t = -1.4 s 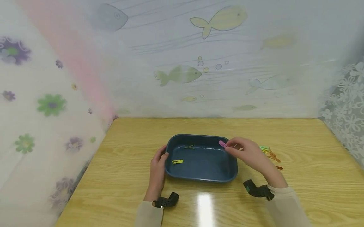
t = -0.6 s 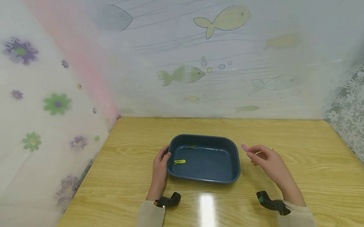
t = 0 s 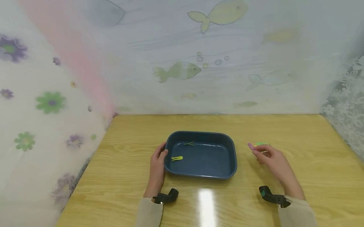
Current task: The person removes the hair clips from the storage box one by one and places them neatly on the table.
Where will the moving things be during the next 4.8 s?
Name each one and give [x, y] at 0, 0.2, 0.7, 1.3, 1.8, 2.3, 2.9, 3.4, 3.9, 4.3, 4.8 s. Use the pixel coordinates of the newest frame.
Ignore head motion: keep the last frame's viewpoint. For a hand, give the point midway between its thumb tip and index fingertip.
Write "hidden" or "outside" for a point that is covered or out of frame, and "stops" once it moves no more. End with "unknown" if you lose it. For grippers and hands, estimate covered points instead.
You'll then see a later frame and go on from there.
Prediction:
pink hair clip: [251, 147] [254, 148] [254, 151] [255, 154] [255, 154] [256, 155] stops
right hand: [251, 150] [254, 151] [254, 153] [256, 156] [256, 156] [256, 156] [257, 153] [254, 149] [244, 145] [234, 143] [220, 140]

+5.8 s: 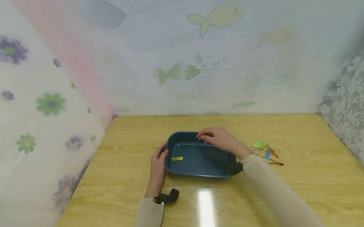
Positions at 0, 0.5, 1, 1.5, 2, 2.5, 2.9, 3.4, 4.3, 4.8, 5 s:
yellow hair clip: [189, 144] [189, 144] [189, 144] [189, 150] [190, 152] [194, 154] [199, 153] [199, 151] [204, 144] [208, 144] [210, 144]
right hand: [197, 137] [192, 142] [189, 145] [190, 148] [192, 152] [196, 153] [198, 153] [197, 150] [201, 145] [207, 145] [210, 144]

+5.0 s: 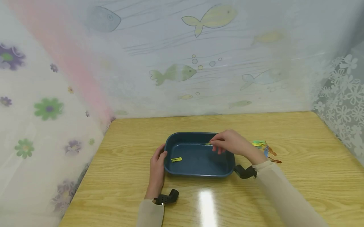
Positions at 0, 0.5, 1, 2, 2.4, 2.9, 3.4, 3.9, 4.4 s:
yellow hair clip: [209, 144] [217, 144] [225, 146] [231, 149] [234, 147] [246, 144] [264, 139] [272, 143] [272, 148]
right hand: [208, 144] [216, 143] [224, 145] [232, 149] [235, 147] [246, 144] [265, 139] [274, 144] [275, 148]

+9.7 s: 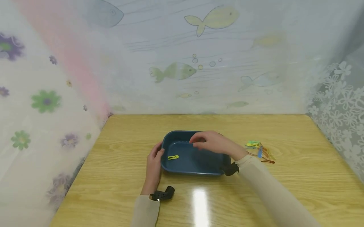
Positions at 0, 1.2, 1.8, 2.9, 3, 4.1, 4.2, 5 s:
yellow hair clip: [173, 158] [173, 158] [173, 158] [175, 156] [178, 156] [194, 144] [196, 144] [225, 141]
right hand: [190, 145] [176, 151] [172, 152] [177, 154] [178, 153] [194, 142] [197, 142] [229, 140]

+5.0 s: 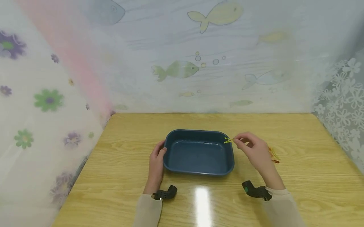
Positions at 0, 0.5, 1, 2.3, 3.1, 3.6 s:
yellow hair clip: [229, 141] [247, 139] [253, 142] [254, 155] stops
right hand: [233, 140] [249, 138] [256, 140] [255, 155] stops

